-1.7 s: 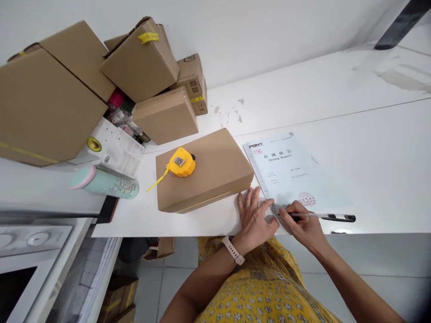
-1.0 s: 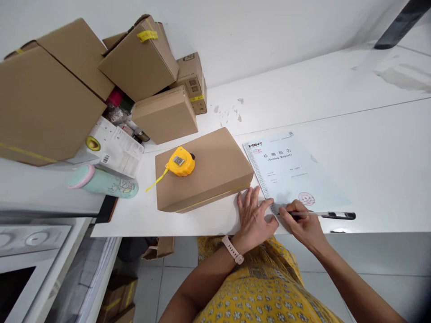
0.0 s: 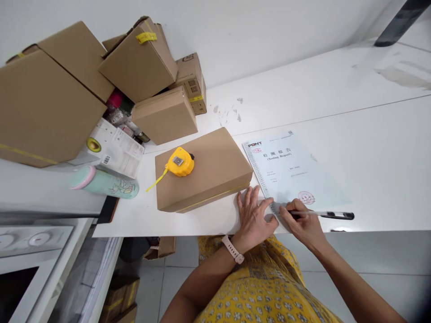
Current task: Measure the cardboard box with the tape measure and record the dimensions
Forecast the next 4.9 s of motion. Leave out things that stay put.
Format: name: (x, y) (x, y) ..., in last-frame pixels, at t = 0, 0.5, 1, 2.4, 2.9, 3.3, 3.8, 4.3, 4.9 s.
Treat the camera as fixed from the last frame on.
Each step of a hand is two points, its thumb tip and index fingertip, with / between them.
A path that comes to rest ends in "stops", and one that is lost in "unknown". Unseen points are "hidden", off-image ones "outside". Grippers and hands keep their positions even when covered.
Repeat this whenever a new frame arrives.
yellow tape measure: (181, 162) (181, 162) (181, 162) (181, 162) (181, 162) (181, 162) (183, 160) (233, 254) (124, 219)
black and clear pen: (317, 214) (317, 212) (319, 214) (319, 213) (322, 201) (319, 192) stops
left hand: (273, 217)/(273, 200) (273, 217)/(273, 200) (272, 218)/(273, 200) (273, 218)/(273, 200) (273, 218)/(272, 200) (238, 197)/(239, 178) (192, 164)/(185, 150) (245, 290)/(246, 235) (117, 221)/(123, 195)
right hand: (280, 207)/(290, 217) (279, 207)/(291, 217) (280, 206)/(291, 216) (280, 206)/(293, 216) (316, 185)/(306, 176) (337, 186)/(323, 171) (258, 236)/(244, 231) (252, 247)/(241, 246) (297, 159)/(292, 171)

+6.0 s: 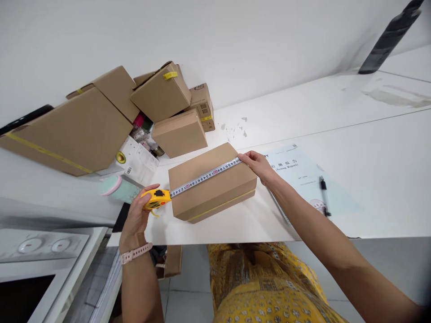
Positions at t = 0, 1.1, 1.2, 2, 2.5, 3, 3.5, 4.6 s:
yellow tape measure: (156, 197) (156, 202) (157, 210) (217, 225) (226, 225) (226, 212) (228, 239) (232, 249)
left hand: (154, 193)/(158, 186) (159, 203)/(157, 190) (161, 212)/(158, 192) (215, 219)/(219, 206) (219, 213)/(228, 209) (217, 197)/(229, 197) (218, 225)/(227, 215) (225, 236)/(232, 224)
right hand: (236, 154)/(244, 161) (239, 154)/(245, 162) (239, 151)/(244, 158) (206, 154)/(210, 158) (209, 151)/(199, 151) (206, 154)/(207, 158) (207, 155)/(207, 160) (207, 156)/(209, 162)

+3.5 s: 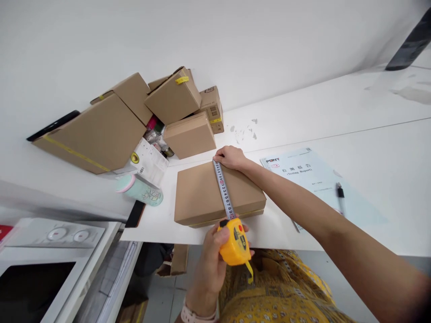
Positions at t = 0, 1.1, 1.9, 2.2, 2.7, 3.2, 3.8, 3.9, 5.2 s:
yellow tape measure: (234, 242) (239, 253) (186, 256) (181, 242) (169, 223) (232, 233) (239, 251) stops
flat cardboard box with yellow tape seam: (219, 192) (219, 192) (219, 192) (221, 190) (226, 190) (225, 175) (226, 173) (225, 173) (225, 177)
left hand: (225, 227)/(235, 218) (232, 239)/(239, 227) (176, 260)/(175, 234) (164, 242)/(174, 230) (153, 226)/(163, 210) (229, 225)/(232, 212) (237, 244)/(239, 226) (236, 243)/(238, 226) (241, 249)/(241, 228)
right hand: (215, 157)/(216, 162) (216, 158)/(217, 164) (248, 141)/(243, 141) (270, 184)/(259, 172) (259, 169)/(258, 152) (249, 150)/(247, 143) (251, 153)/(244, 143) (250, 153)/(239, 144) (233, 152)/(214, 151)

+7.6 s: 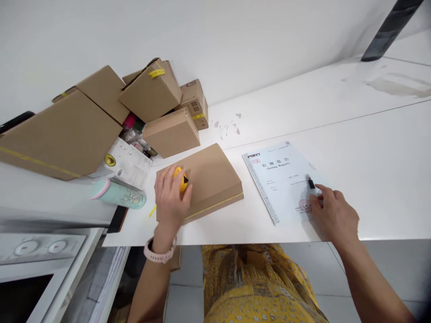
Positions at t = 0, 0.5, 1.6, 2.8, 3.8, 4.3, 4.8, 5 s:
black and clear pen: (315, 191) (374, 205) (299, 197) (282, 198) (277, 202) (276, 200) stops
left hand: (191, 187)/(190, 173) (294, 262)/(290, 238) (281, 244)/(279, 218) (279, 243)/(278, 218) unknown
right hand: (311, 194)/(310, 188) (338, 206)/(341, 196) (283, 210)/(287, 215) (279, 210)/(289, 219) stops

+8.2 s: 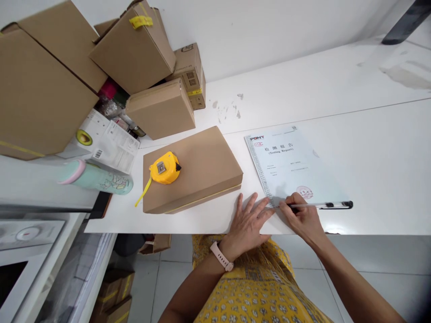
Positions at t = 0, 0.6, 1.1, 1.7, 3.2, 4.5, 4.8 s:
yellow tape measure: (165, 169) (165, 169) (165, 169) (165, 169) (210, 234) (130, 179) (133, 178)
black and clear pen: (315, 205) (313, 205) (313, 204) (311, 206) (277, 181) stops
left hand: (273, 235)/(274, 210) (273, 235)/(274, 211) (273, 234)/(274, 211) (273, 234)/(274, 211) (216, 263)/(206, 221) (109, 176)/(124, 178) (113, 170)/(125, 174)
right hand: (278, 201)/(289, 211) (279, 201)/(288, 210) (280, 201)/(288, 210) (298, 186)/(290, 179) (227, 228)/(225, 223) (218, 143)/(220, 145) (217, 144)/(220, 145)

